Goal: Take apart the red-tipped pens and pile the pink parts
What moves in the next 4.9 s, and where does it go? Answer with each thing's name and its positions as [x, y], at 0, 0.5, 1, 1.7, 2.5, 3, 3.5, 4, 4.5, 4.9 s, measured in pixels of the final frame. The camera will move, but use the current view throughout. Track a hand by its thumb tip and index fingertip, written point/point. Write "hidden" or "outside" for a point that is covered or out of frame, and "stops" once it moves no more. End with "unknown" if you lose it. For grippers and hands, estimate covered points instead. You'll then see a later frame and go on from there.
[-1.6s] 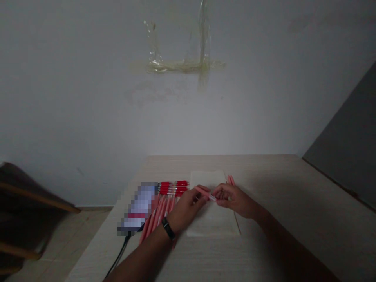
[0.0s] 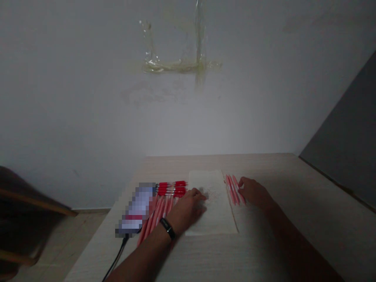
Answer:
pink pen: [175, 232] [175, 232] [175, 232] [175, 232] [175, 232] [175, 232] [175, 232] [176, 227] [192, 217] [208, 190]
left hand: [205, 210]/[208, 202] [205, 210]/[208, 202] [206, 210]/[208, 201] [206, 211]/[208, 201] [205, 211]/[207, 202] [204, 210]/[207, 200] [180, 200]/[181, 198] [181, 199]/[184, 199] [186, 196]/[188, 199] [192, 189]/[190, 190]
right hand: [242, 190]/[241, 188] [237, 188]/[239, 186] [231, 194]/[237, 186] [231, 194]/[235, 187] [241, 189]/[240, 187] [240, 188]/[239, 186] [231, 188]/[232, 187] [224, 190]/[223, 188] [222, 191]/[221, 189] [222, 182]/[219, 196]

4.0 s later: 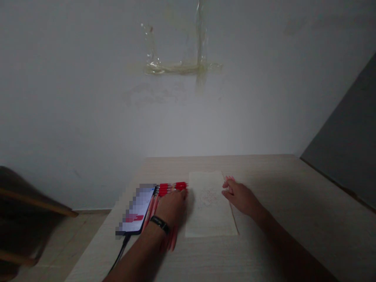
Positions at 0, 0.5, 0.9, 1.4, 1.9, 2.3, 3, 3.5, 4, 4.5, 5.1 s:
pink pen: [176, 228] [193, 219] [209, 191] [209, 196] [198, 192] [200, 191] [207, 198] [207, 196] [207, 196] stops
left hand: [181, 201]/[184, 200] [187, 197]/[189, 200] [193, 190]/[191, 191] [203, 200]/[205, 199] [203, 193]/[202, 195] [201, 189]/[203, 191] [204, 199]/[204, 201] [204, 197]/[205, 199] [205, 198]/[206, 200] [204, 198]/[205, 195] [203, 200]/[204, 198]
right hand: [225, 191]/[224, 189] [223, 192]/[222, 190] [223, 183]/[220, 197] [218, 188]/[221, 200] [212, 200]/[212, 202] [212, 201]/[214, 205] [215, 194]/[218, 207] [214, 196]/[216, 200] [214, 200]/[214, 195] [215, 195]/[217, 201] [212, 200]/[213, 201]

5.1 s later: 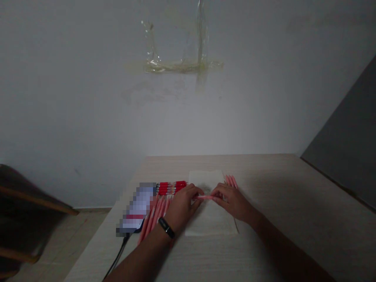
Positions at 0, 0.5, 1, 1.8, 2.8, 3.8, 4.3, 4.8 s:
pink pen: [206, 197] [205, 197] [196, 191] [196, 206] hidden [197, 211] stops
pink pen lower barrel: hidden hidden [220, 196] [219, 197] [212, 197] [219, 193] [218, 198] [217, 197]
white ink refill: hidden hidden [209, 192] [209, 190] [205, 201] [205, 193] stops
left hand: [202, 199]/[204, 197] [203, 198]/[203, 198] [200, 192]/[199, 194] [197, 199]/[198, 193] [202, 205]/[206, 205] [199, 201]/[200, 204] stops
right hand: [212, 199]/[213, 200] [216, 201]/[213, 199] [223, 199]/[214, 195] [222, 199]/[214, 194] [216, 198]/[211, 198] [221, 194]/[219, 193] [218, 198]/[217, 197] [218, 195]/[218, 193]

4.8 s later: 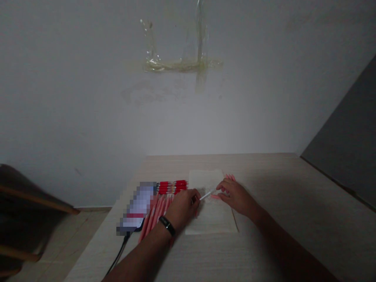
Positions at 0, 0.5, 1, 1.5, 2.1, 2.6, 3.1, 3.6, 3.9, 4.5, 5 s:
pink pen: [197, 210] [197, 210] [197, 210] [197, 210] [197, 210] [197, 210] [197, 210] [197, 210] [197, 210] [198, 207] [206, 197]
white ink refill: [207, 193] [209, 194] [208, 195] [209, 196] [208, 196] [208, 194] [212, 200] [215, 201] [215, 205] [215, 209] [215, 209]
left hand: [197, 202]/[200, 205] [196, 202]/[200, 204] [196, 202]/[200, 205] [196, 203]/[200, 205] [196, 202]/[199, 203] [198, 201]/[200, 202] [200, 205]/[204, 206] [199, 202]/[202, 197] [200, 204]/[201, 196] [199, 204]/[199, 193] [200, 204]/[203, 200]
right hand: [218, 194]/[218, 192] [216, 196]/[217, 193] [219, 193]/[221, 194] [216, 195]/[216, 195] [221, 194]/[222, 196] [221, 198]/[223, 200] [213, 202]/[213, 202] [224, 202]/[223, 203] [225, 207]/[223, 206] [222, 199]/[224, 201] [216, 198]/[216, 197]

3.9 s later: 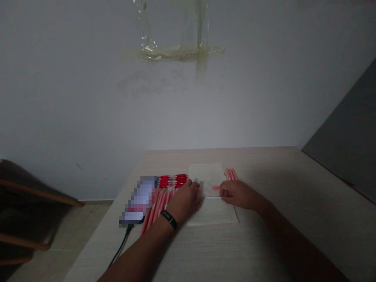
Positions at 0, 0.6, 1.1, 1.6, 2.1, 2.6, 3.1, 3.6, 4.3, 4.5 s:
pink pen: [199, 201] [198, 199] [206, 190] [206, 188] [205, 190] [202, 188] stops
left hand: [200, 197]/[201, 189] [199, 197]/[199, 185] [200, 196]/[203, 192] [203, 194]/[206, 189] [203, 193]/[207, 189] [204, 190]/[207, 182] [203, 189]/[205, 184] [201, 188]/[203, 188] [201, 189]/[205, 181] [201, 190]/[205, 185]
right hand: [225, 199]/[223, 198] [222, 191]/[224, 193] [216, 190]/[216, 189] [214, 186]/[216, 184] [211, 192]/[212, 190] [210, 199]/[210, 193] [211, 194]/[212, 192] [213, 191]/[213, 189] [211, 194]/[211, 192] [213, 190]/[212, 191]

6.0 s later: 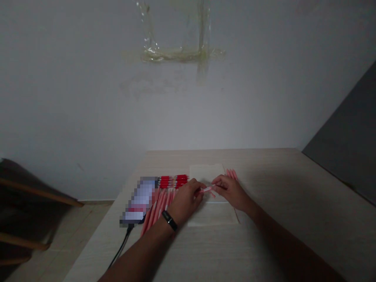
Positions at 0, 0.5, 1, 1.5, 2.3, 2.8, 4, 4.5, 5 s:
left hand: [202, 194]/[206, 191] [204, 190]/[206, 178] [202, 188]/[202, 187] [197, 188]/[199, 186] [201, 193]/[202, 189] [200, 195]/[202, 191] [189, 178]/[190, 183] [190, 184]/[192, 182] [198, 205]/[205, 185]
right hand: [213, 188]/[214, 187] [211, 194]/[212, 191] [211, 195]/[214, 192] [211, 196]/[214, 197] [216, 188]/[220, 191] [216, 188]/[220, 191] [232, 175]/[241, 184] [232, 175]/[237, 183] [231, 177]/[235, 182]

